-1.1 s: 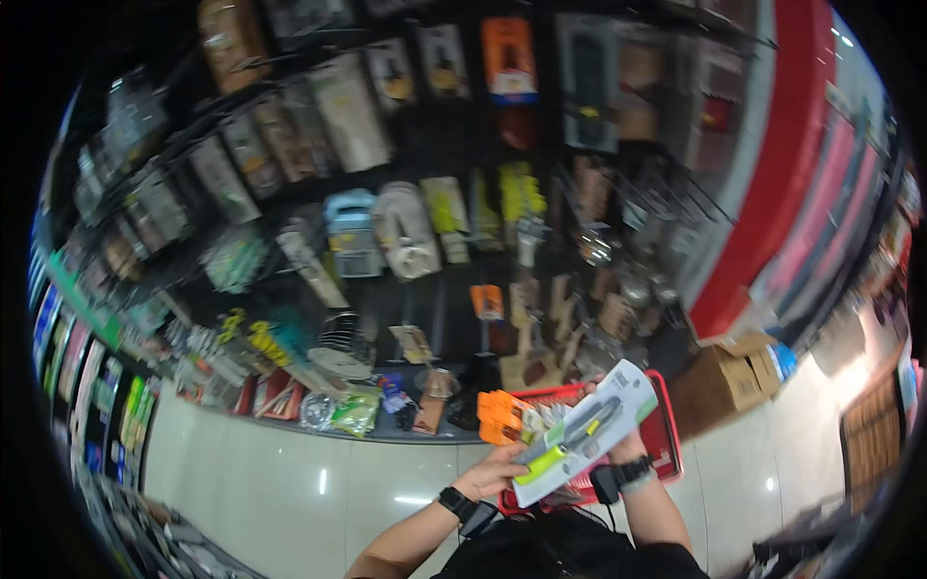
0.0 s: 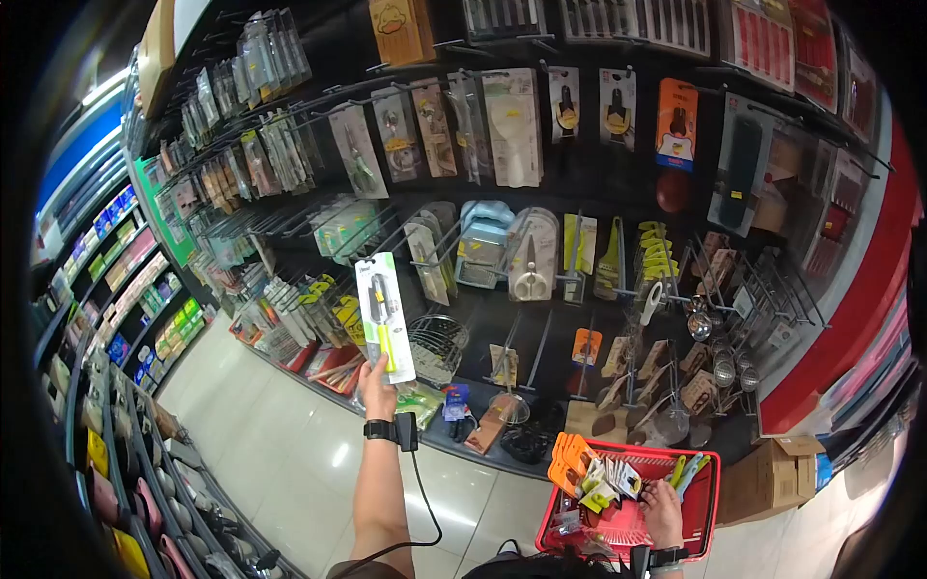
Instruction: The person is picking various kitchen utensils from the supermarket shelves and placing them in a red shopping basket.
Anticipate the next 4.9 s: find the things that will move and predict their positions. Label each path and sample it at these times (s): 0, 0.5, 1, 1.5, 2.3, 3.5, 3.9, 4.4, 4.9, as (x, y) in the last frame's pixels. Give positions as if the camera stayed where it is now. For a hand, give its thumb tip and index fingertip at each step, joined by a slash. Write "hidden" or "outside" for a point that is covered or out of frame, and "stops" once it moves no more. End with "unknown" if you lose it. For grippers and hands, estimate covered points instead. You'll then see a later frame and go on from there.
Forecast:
green-handled utensil on white and green card: (384, 318) (387, 312) (403, 306) (420, 286) (426, 270) stops
green-handled peeler in grey blister pack: hidden hidden hidden hidden hidden (635, 527) (605, 536) (420, 357) (375, 304)
metal utensil on long white card: hidden hidden hidden hidden hidden (649, 525) (628, 522) (638, 490) (623, 503)
left hand: (384, 354)/(381, 349) (388, 348)/(383, 346) (402, 339)/(397, 335) (426, 313)/(427, 317) (472, 384)/(477, 386) (586, 523)/(605, 518) (555, 556)/(597, 514) (427, 413)/(387, 375) (392, 349)/(350, 324)
right hand: (663, 479)/(656, 481) (674, 485)/(670, 488) (677, 491)/(672, 492) (684, 510)/(680, 510) (599, 565)/(600, 535) (669, 548)/(658, 535) (659, 537)/(644, 526) (666, 494)/(662, 485) (659, 501)/(654, 492)

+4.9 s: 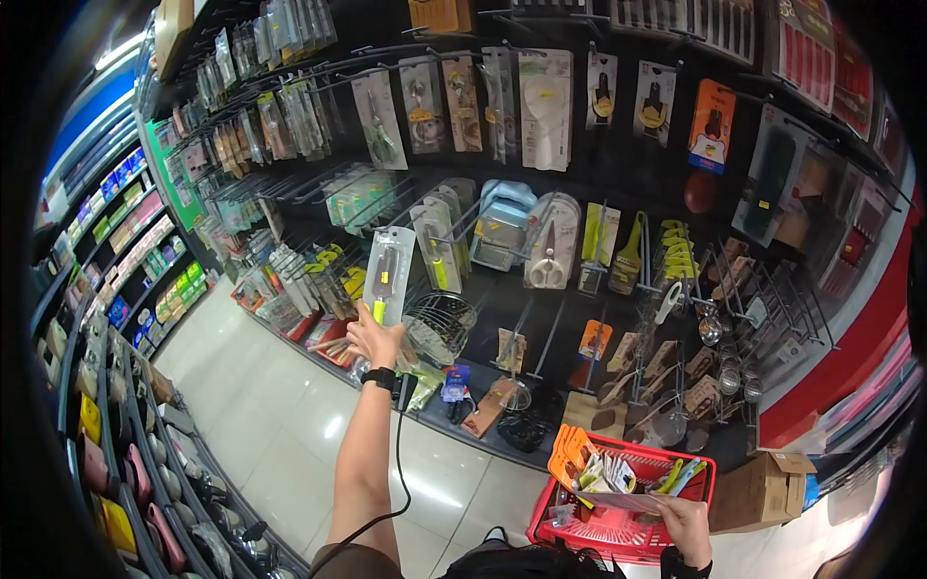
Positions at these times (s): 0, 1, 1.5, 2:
green-handled peeler in grey blister pack: (387, 278) (443, 260) stops
metal utensil on long white card: (626, 502) (641, 447) (554, 433) (416, 336)
left hand: (398, 326)/(356, 297) (497, 329)/(475, 300) (563, 457)/(573, 443) (400, 319)/(403, 318)
right hand: (661, 503)/(657, 494) (701, 466)/(696, 458) (635, 447)/(622, 442) (647, 460)/(625, 457)

